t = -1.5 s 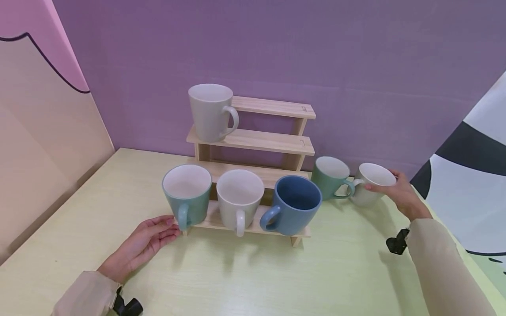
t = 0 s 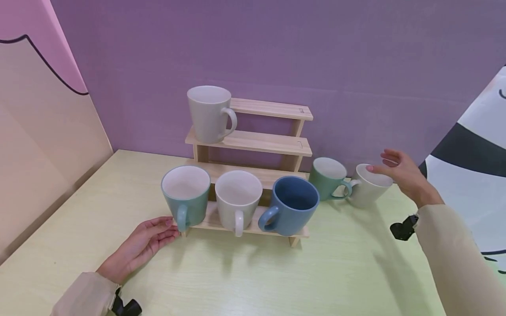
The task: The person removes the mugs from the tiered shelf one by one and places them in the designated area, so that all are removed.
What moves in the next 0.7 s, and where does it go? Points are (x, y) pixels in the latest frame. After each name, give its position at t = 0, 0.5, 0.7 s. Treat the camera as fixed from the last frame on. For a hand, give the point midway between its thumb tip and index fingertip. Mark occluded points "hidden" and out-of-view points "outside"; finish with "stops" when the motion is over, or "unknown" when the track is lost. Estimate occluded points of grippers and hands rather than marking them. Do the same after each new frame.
right hand: (381, 158) (368, 152) (362, 148)

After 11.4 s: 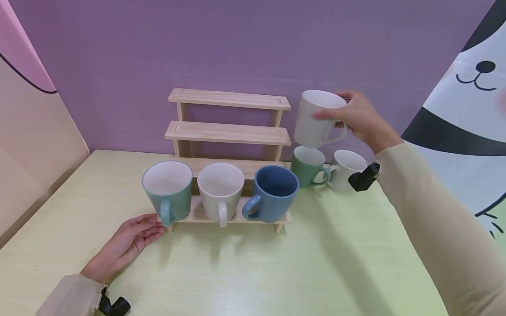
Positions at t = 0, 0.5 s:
white mug: (318, 118) (333, 129)
right hand: (328, 108) (343, 118)

